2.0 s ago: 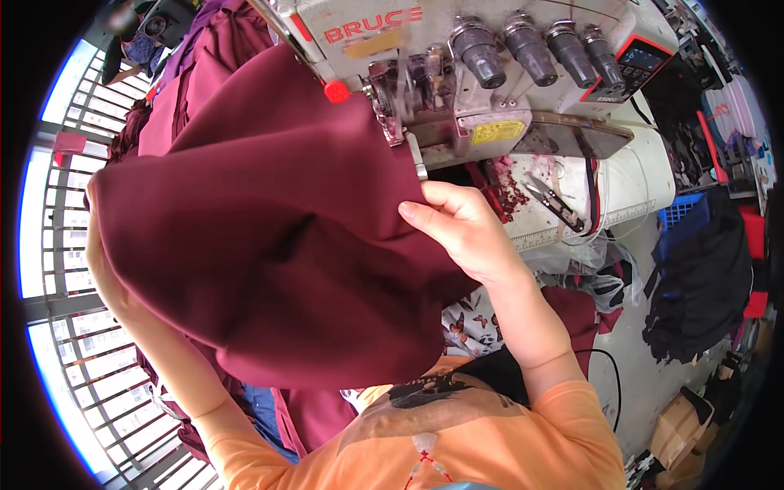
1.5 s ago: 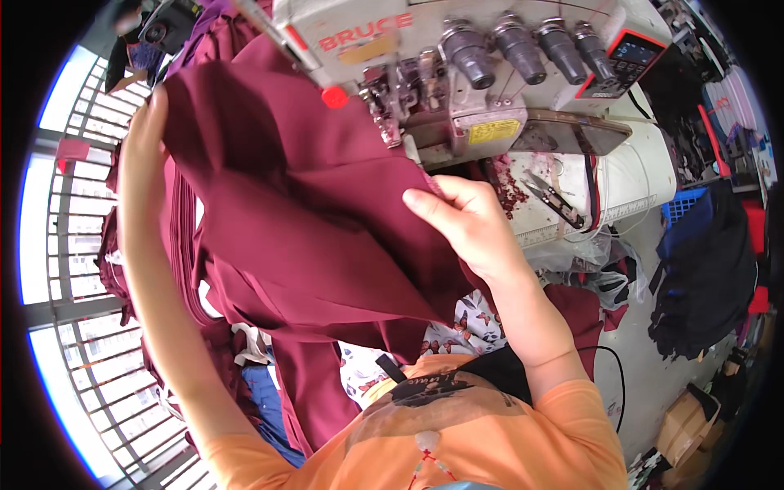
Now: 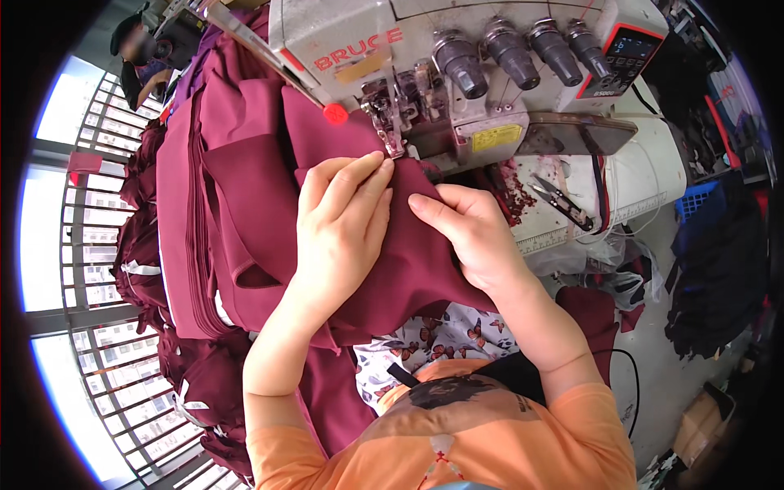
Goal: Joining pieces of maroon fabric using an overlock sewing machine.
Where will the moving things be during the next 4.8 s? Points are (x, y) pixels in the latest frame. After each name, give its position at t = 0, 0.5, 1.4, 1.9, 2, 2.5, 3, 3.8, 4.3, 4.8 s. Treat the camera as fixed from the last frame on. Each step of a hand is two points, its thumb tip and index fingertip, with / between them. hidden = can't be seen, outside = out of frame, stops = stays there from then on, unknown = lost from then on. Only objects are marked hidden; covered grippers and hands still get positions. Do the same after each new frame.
maroon fabric garment: (312, 208) (320, 221) (321, 220) (317, 203) (285, 192) (274, 188) (267, 188) (331, 326) (422, 423) (336, 383)
left hand: (380, 192)/(385, 164) (358, 179)/(370, 147) (219, 252)/(215, 245) (268, 164)/(257, 131) (389, 277)/(405, 219) (354, 215)/(388, 193) (319, 136)/(336, 106) (410, 384)/(422, 352) (437, 400)/(446, 390) (242, 368)/(252, 364)
right hand: (414, 199)/(417, 221) (409, 229)/(404, 211) (389, 235)/(374, 213) (389, 222)/(379, 215) (393, 227)/(378, 225) (412, 202)/(414, 212) (363, 272)/(371, 240) (467, 479)/(452, 476) (611, 433)/(612, 412) (472, 384)/(448, 359)

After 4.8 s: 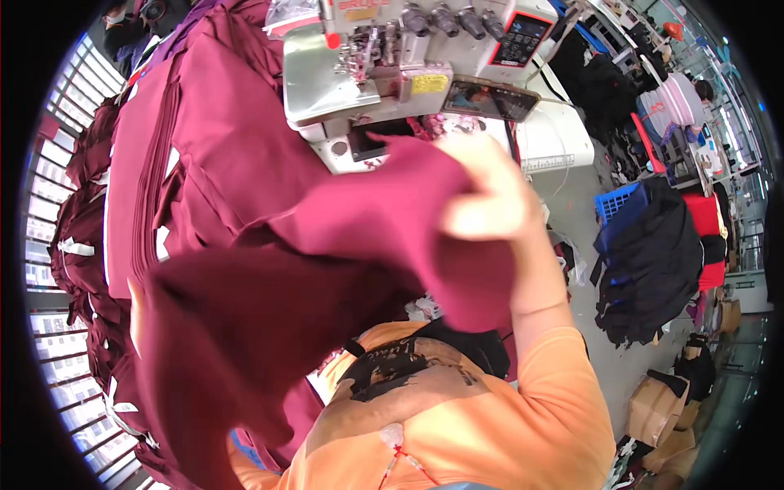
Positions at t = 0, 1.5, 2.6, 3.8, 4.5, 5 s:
maroon fabric garment: (288, 269) (280, 245) (277, 257) (274, 185) (248, 213) (251, 212)
left hand: (175, 291)/(186, 290) outside outside (295, 212)/(290, 206) (312, 200)/(301, 197) (174, 32)/(170, 18)
right hand: (438, 209)/(416, 180) (390, 254)/(389, 238) (389, 260)/(388, 245) (315, 198)/(304, 169) (333, 210)/(325, 197) (333, 167)/(320, 166)

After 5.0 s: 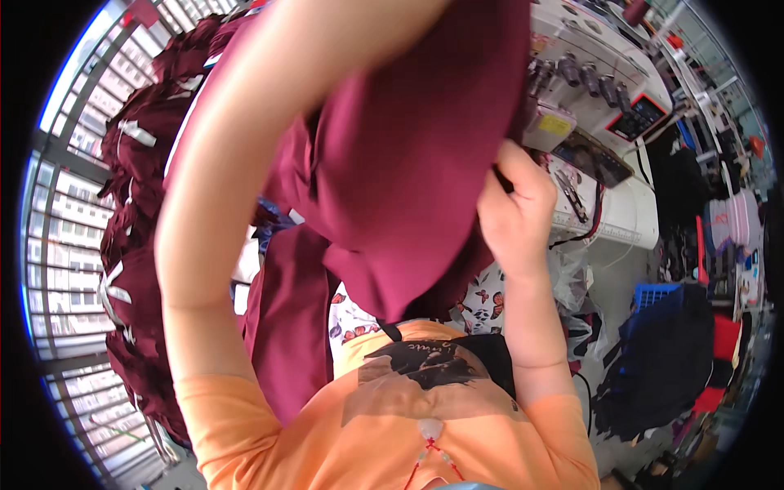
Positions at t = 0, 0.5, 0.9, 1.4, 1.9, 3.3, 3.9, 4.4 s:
maroon fabric garment: (404, 159) (514, 118) (593, 172) (382, 43) (380, 133) (434, 143) (409, 142) (420, 137)
right hand: (480, 157)/(469, 152) (462, 280)/(475, 217) (702, 295)/(707, 251) (610, 283)/(606, 223) (396, 247)/(416, 229) (479, 188)/(476, 182) (468, 185)/(465, 183) (467, 171)/(463, 172)

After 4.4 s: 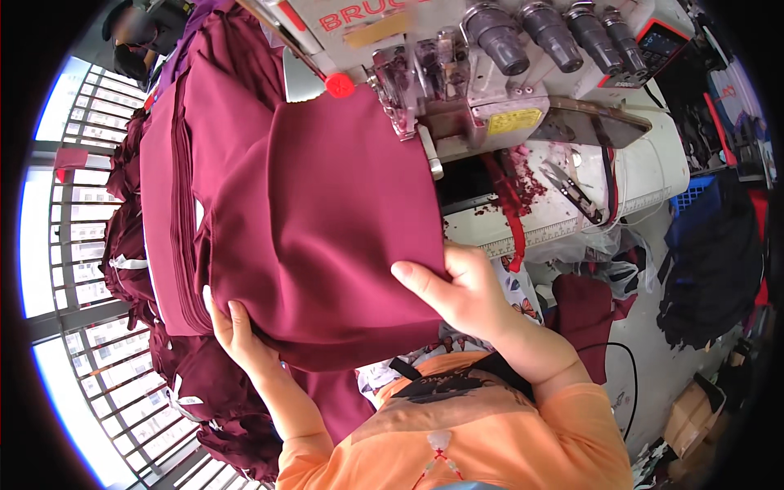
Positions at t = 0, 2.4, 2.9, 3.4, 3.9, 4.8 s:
maroon fabric garment: (331, 227) (323, 226) (319, 224) (319, 230) (304, 226) (316, 235)
left hand: (230, 298)/(218, 277) (237, 320)/(236, 300) (211, 291)/(212, 273) (217, 309)/(221, 289) (200, 280)/(202, 265) (273, 302)/(277, 290)
right hand: (398, 274)/(397, 266) (406, 249)/(404, 243) (405, 270)/(400, 250) (402, 307)/(396, 296) (379, 269)/(402, 268) (422, 316)/(403, 286)

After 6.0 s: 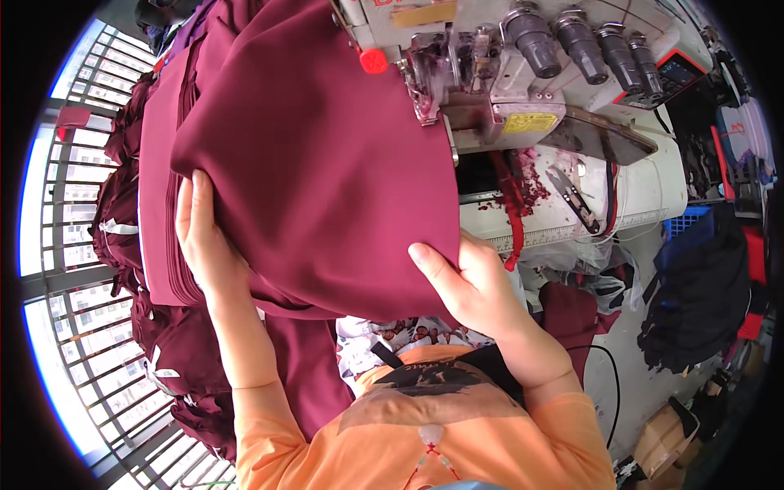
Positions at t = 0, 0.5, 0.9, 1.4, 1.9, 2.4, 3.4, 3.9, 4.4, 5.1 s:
maroon fabric garment: (325, 178) (325, 171) (337, 167) (333, 177) (330, 177) (335, 194) (203, 346) (193, 368) (200, 352) (331, 245)
left hand: (195, 175)/(207, 155) (188, 75)/(202, 64) (302, 220)/(287, 200) (235, 202)/(250, 187) (237, 116)/(254, 117) (404, 291)/(395, 263) (255, 395)/(245, 387) (266, 409)/(240, 401) (289, 400)/(260, 395) (387, 429)/(401, 434)
right hand: (415, 250)/(409, 236) (407, 198)/(409, 187) (413, 295)/(408, 274) (409, 266)/(406, 261) (404, 246)/(396, 241) (405, 325)/(398, 311) (269, 401)/(254, 393) (239, 415)/(243, 410) (247, 424)/(253, 418) (413, 180)/(395, 182)

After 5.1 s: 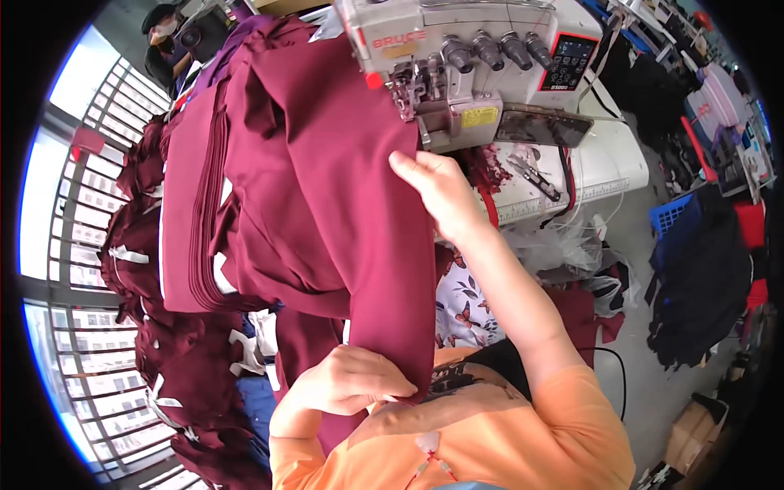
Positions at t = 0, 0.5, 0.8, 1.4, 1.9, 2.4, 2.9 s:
maroon fabric garment: (343, 202) (352, 181) (356, 173) (353, 167) (348, 159) (343, 136) (324, 137)
left hand: (393, 387)/(408, 389) (409, 370)/(424, 359) (414, 361)/(428, 343) (404, 322)/(423, 297) (408, 265)/(416, 244) (396, 181)/(404, 160) (390, 161)/(403, 144)
right hand: (398, 160)/(387, 170) (392, 173)/(383, 177) (395, 168)/(386, 173) (398, 173)/(390, 177) (413, 189)/(405, 175) (436, 152)/(409, 162) (436, 153)/(414, 163)

